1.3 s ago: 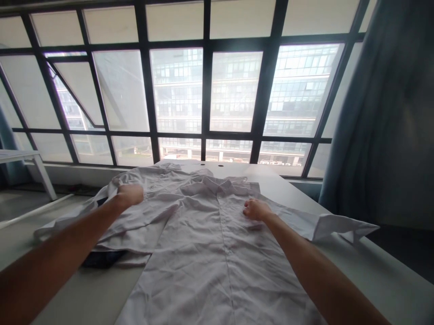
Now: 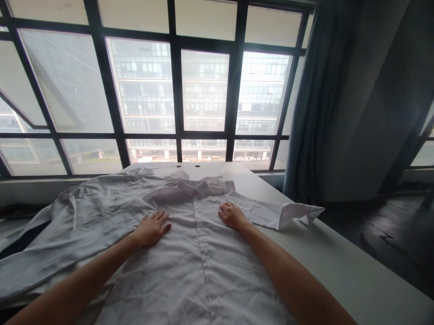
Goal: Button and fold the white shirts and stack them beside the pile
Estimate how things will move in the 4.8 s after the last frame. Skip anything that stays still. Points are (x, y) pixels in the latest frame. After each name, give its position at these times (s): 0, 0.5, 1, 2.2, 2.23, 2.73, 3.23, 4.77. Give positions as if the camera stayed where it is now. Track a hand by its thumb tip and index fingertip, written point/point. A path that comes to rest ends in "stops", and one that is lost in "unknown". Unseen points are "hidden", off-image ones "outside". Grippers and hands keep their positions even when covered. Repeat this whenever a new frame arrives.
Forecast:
white button-up shirt: (200, 237) (202, 247) (203, 249) (198, 224) (198, 224) (199, 236) (197, 250) (197, 251)
left hand: (169, 224)/(168, 215) (160, 236)/(162, 225) (163, 229)/(162, 227) (169, 170)/(165, 164) (171, 172)/(166, 165) (181, 235)/(179, 219) (172, 254)/(172, 235) (150, 232)/(151, 216)

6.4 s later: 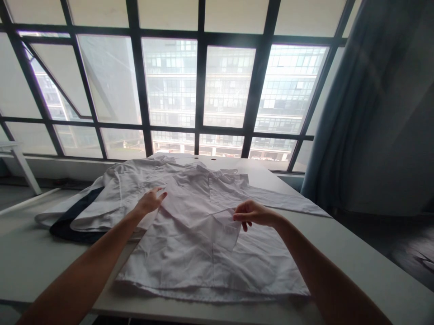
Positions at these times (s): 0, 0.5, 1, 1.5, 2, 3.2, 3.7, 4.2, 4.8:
left hand: (165, 193)/(162, 189) (175, 208)/(177, 200) (176, 199)/(176, 199) (183, 190)/(183, 189) (172, 192)/(172, 192) (212, 232)/(218, 232) (238, 257)/(243, 260) (196, 203)/(194, 196) (187, 183)/(185, 186)
right hand: (232, 220)/(238, 225) (240, 226)/(250, 228) (256, 247)/(262, 237) (249, 240)/(246, 230) (256, 248)/(252, 233) (246, 240)/(241, 221) (253, 245)/(242, 223) (223, 232)/(219, 211) (219, 236)/(216, 224)

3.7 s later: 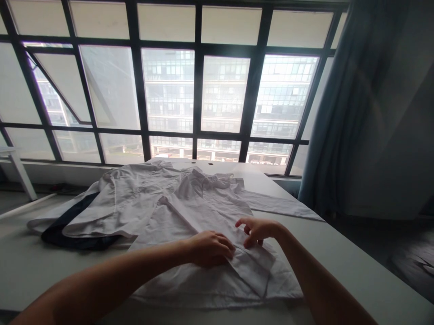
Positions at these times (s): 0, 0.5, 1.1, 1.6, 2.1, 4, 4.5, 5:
white button-up shirt: (207, 230) (202, 228) (204, 228) (208, 222) (208, 222) (203, 231) (205, 234) (197, 233)
left hand: (228, 262)/(234, 265) (191, 208)/(189, 201) (182, 188)/(181, 191) (187, 180)/(186, 183) (186, 178)/(183, 180) (181, 204)/(180, 202) (183, 218)/(184, 216) (172, 195)/(176, 203)
right hand: (245, 250)/(235, 227) (215, 237)/(213, 215) (211, 241)/(208, 228) (210, 246)/(205, 228) (213, 240)/(208, 221) (241, 187)/(240, 184) (228, 203)/(234, 202) (192, 209)/(189, 200)

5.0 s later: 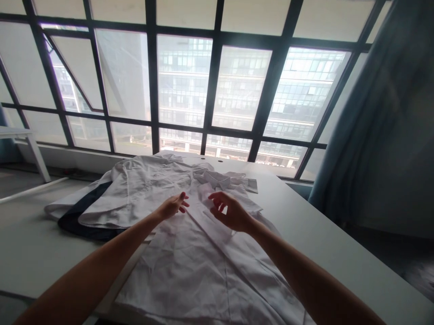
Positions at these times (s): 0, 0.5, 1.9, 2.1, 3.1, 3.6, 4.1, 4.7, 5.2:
white button-up shirt: (214, 235) (216, 235) (220, 237) (219, 237) (217, 235) (212, 232) (212, 228) stops
left hand: (187, 191)/(189, 199) (191, 239)/(196, 220) (190, 234)/(198, 224) (178, 252)/(178, 253) (207, 248)/(211, 228) (207, 248)/(211, 228) (200, 188)/(196, 187) (192, 178)/(191, 182) (196, 181)/(195, 181)
right hand: (211, 210)/(207, 200) (255, 211)/(244, 202) (264, 208)/(259, 208) (265, 209)/(258, 210) (238, 197)/(241, 193) (236, 188)/(238, 187) (238, 188)/(240, 186) (242, 186)/(242, 187) (242, 186)/(242, 187)

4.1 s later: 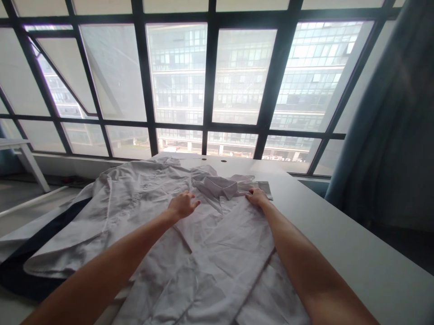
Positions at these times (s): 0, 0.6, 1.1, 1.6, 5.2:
white button-up shirt: (217, 251) (217, 246) (217, 245) (216, 243) (228, 254)
left hand: (199, 201)/(195, 199) (190, 186)/(188, 191) (195, 189)/(194, 189) (195, 181)/(190, 182) (159, 261)/(167, 234)
right hand: (246, 195)/(248, 192) (251, 192)/(251, 194) (251, 192)/(251, 193) (254, 190)/(254, 191) (289, 260)/(296, 255)

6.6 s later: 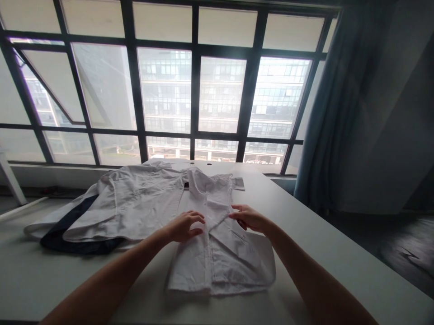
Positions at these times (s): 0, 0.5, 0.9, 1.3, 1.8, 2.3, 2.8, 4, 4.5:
white button-up shirt: (214, 230) (212, 230) (213, 237) (213, 239) (216, 250) (216, 256) (214, 248) stops
left hand: (202, 232)/(206, 226) (204, 235)/(207, 222) (208, 249)/(210, 229) (206, 234)/(210, 228) (206, 245)/(212, 236) (204, 236)/(209, 223) unknown
right hand: (227, 217)/(225, 214) (212, 224)/(212, 210) (210, 237)/(203, 225) (215, 225)/(212, 214) (212, 231)/(213, 228) (211, 228)/(207, 219) (209, 230)/(205, 226) (209, 228)/(206, 222) (209, 227)/(206, 219)

